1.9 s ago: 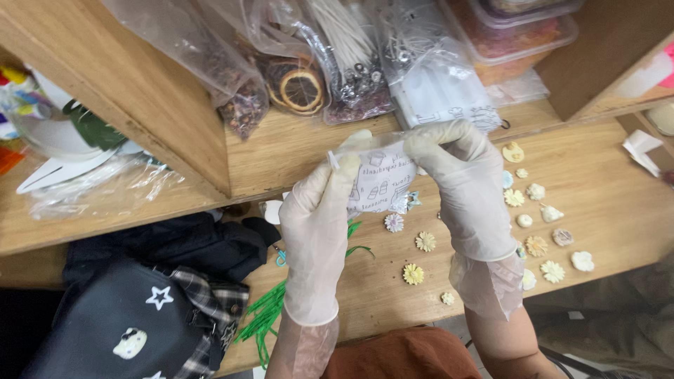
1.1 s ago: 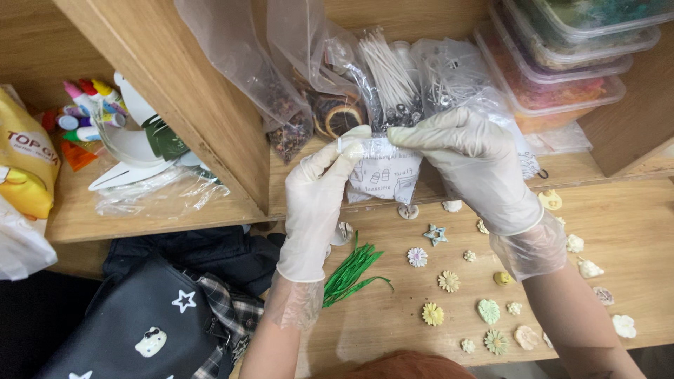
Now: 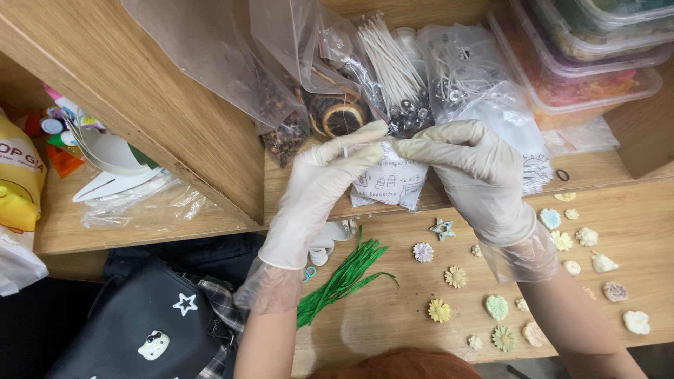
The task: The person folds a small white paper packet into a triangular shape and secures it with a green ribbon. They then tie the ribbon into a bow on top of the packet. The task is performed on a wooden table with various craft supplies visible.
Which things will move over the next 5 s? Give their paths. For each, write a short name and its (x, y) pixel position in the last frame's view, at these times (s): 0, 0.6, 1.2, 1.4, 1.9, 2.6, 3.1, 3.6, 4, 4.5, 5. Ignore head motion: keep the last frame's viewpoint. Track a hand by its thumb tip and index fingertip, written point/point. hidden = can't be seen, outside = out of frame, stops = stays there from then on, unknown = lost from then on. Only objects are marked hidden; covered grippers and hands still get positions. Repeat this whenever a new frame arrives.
small printed plastic packet: (388, 175) (394, 172) (401, 179) (397, 179) (398, 176) (398, 175) (399, 177) (353, 247) (363, 328) (379, 363) (411, 350)
left hand: (376, 157)/(379, 132) (377, 151)/(381, 136) (385, 154)/(388, 145) (378, 150)/(382, 148) (379, 159)/(386, 143) (376, 153)/(386, 143) (375, 156)/(379, 147) (350, 313)/(349, 236) (331, 328)/(378, 299) (372, 332)/(375, 359) (339, 244)/(321, 238)
right hand: (409, 163)/(407, 148) (460, 138)/(445, 114) (399, 175)/(412, 158) (409, 169)/(418, 154) (419, 166)/(417, 142) (427, 150)/(434, 166) (427, 155)/(431, 170) (403, 268)/(395, 267) (414, 333)/(416, 292) (388, 366)/(373, 356) (425, 352)/(410, 341)

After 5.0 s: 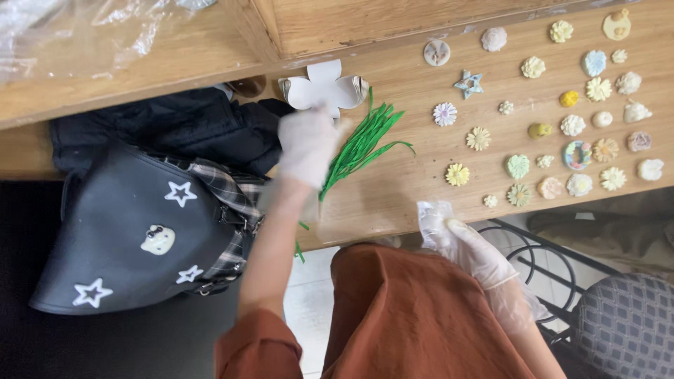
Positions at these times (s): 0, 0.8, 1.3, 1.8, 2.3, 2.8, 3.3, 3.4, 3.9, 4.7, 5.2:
small printed plastic packet: (436, 224) (441, 228) (441, 214) (442, 208) (442, 205) (442, 204) (454, 216) (456, 222) (414, 197) (403, 181) (411, 183)
petal-shaped paper box, white inside and green outside: hidden hidden hidden hidden hidden hidden (395, 181) (411, 184) (406, 178) stops
left hand: (348, 122)/(324, 117) (330, 74)/(327, 54) (321, 84)/(320, 73) (325, 122)/(328, 118) (326, 125)/(327, 124) (302, 101)/(294, 97) (368, 160)/(362, 164) (381, 163)/(373, 164) (388, 156)/(381, 153) (390, 150)/(381, 149) (392, 149)/(383, 148)
right hand: (454, 224)/(433, 216) (458, 225)/(442, 219) (461, 214)/(448, 206) (461, 208)/(451, 199) (462, 204)/(451, 195) (463, 204)/(451, 193) (478, 219)/(460, 212) (478, 227)/(463, 217) (420, 194)/(414, 190) (409, 175)/(406, 173) (423, 183)/(431, 175)

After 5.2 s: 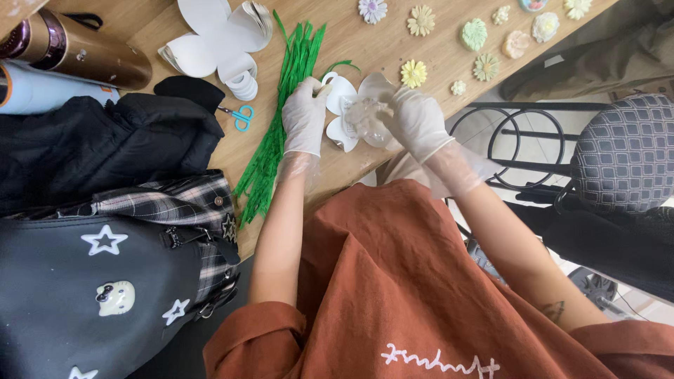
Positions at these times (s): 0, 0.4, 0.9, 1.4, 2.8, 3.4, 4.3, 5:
small printed plastic packet: (365, 118) (358, 111) (355, 110) (362, 114) (362, 114) (366, 112) (363, 109) (356, 107)
left hand: (329, 87)/(319, 90) (328, 120)/(312, 108) (335, 133)/(330, 128) (333, 104)/(307, 90) (344, 108)/(331, 101) (351, 110)/(346, 83) (351, 114)/(331, 82) (338, 108)/(324, 89)
right hand: (377, 114)/(382, 100) (362, 125)/(350, 98) (366, 128)/(359, 93) (390, 154)/(399, 149) (380, 114)/(394, 117) (382, 118)/(392, 99) (384, 121)/(388, 85) (352, 121)/(368, 96)

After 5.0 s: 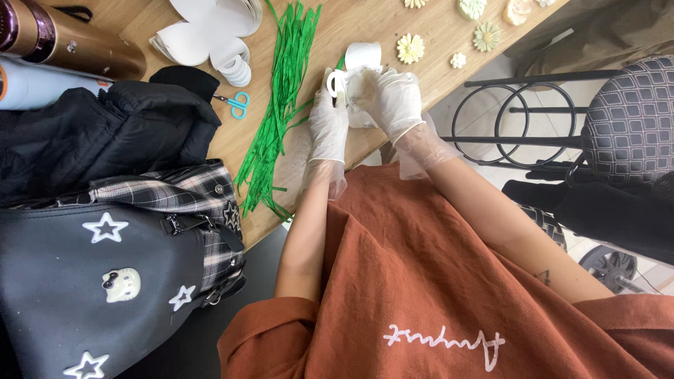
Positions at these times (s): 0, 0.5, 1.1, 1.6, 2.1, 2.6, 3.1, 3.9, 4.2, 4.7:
petal-shaped paper box, white inside and green outside: (358, 84) (363, 87) (367, 84) (369, 80) (366, 78) (363, 77) (361, 79) (371, 91) (366, 97) (358, 99)
left hand: (341, 89)/(326, 70) (348, 97)/(324, 74) (377, 92)/(332, 59) (375, 96)/(358, 65) (373, 103)/(366, 79) (375, 99)/(367, 86) (369, 97)/(360, 87) (362, 99)/(361, 93) (357, 99)/(358, 96) (348, 106)/(334, 72)
right hand: (356, 100)/(371, 73) (419, 68)/(437, 50) (384, 101)/(384, 94) (381, 104)/(386, 78) (380, 102)/(377, 80) (379, 104)/(373, 84) (375, 106)/(369, 81) (382, 101)/(373, 87) (364, 101)/(371, 84) (370, 89)/(376, 88)

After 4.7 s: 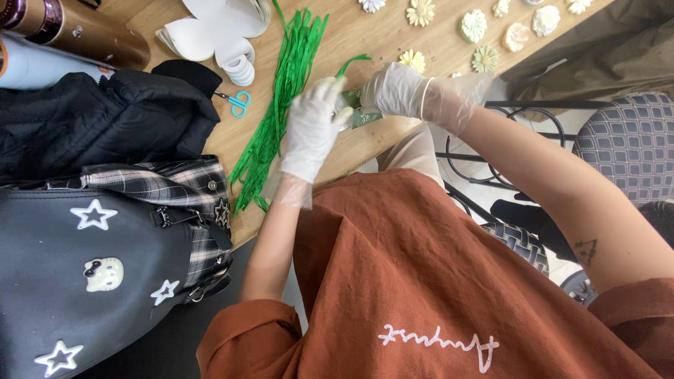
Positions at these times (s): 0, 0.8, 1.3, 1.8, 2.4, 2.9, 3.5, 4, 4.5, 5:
petal-shaped paper box, white inside and green outside: (360, 107) (357, 107) (359, 108) (358, 107) (366, 114) (370, 113) (378, 107) (381, 113) (340, 131) (329, 127)
left hand: (350, 112)/(340, 78) (356, 125)/(336, 83) (351, 122)/(352, 92) (354, 121)/(353, 103) (362, 114)/(356, 106) (361, 114)/(359, 111) (358, 110)/(364, 105) (362, 109)/(363, 109) (343, 105)/(348, 96) (310, 139)/(304, 123)
right hand: (372, 99)/(378, 99) (378, 106)/(382, 100) (379, 118)/(380, 102) (369, 117)/(377, 105) (374, 118)/(372, 107) (379, 120)/(379, 110) (379, 131)/(376, 95) (387, 144)/(382, 125) (373, 135)/(360, 95) (347, 134)/(336, 106)

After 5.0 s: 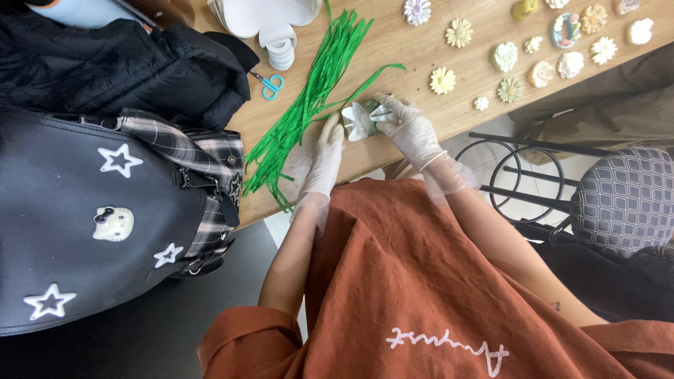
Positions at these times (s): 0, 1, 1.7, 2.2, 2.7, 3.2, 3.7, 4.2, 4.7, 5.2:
petal-shaped paper box, white inside and green outside: (364, 119) (374, 119) (377, 118) (377, 118) (383, 119) (386, 116) (389, 119) (381, 121) (372, 122) (373, 141)
left hand: (342, 127)/(338, 112) (360, 111)/(346, 100) (362, 122)/(364, 98) (373, 133)/(367, 94) (375, 134)/(375, 96) (384, 125)/(380, 90) (386, 124)/(382, 119) (339, 114)/(334, 104) (315, 162)/(312, 156) (335, 162)/(336, 150)
right hand: (382, 127)/(377, 98) (381, 128)/(381, 100) (378, 127)/(383, 96) (380, 127)/(384, 93) (396, 121)/(394, 102) (397, 112)/(399, 95) (396, 114)/(400, 100) (419, 115)/(419, 102) (384, 124)/(390, 126) (388, 139)/(384, 125)

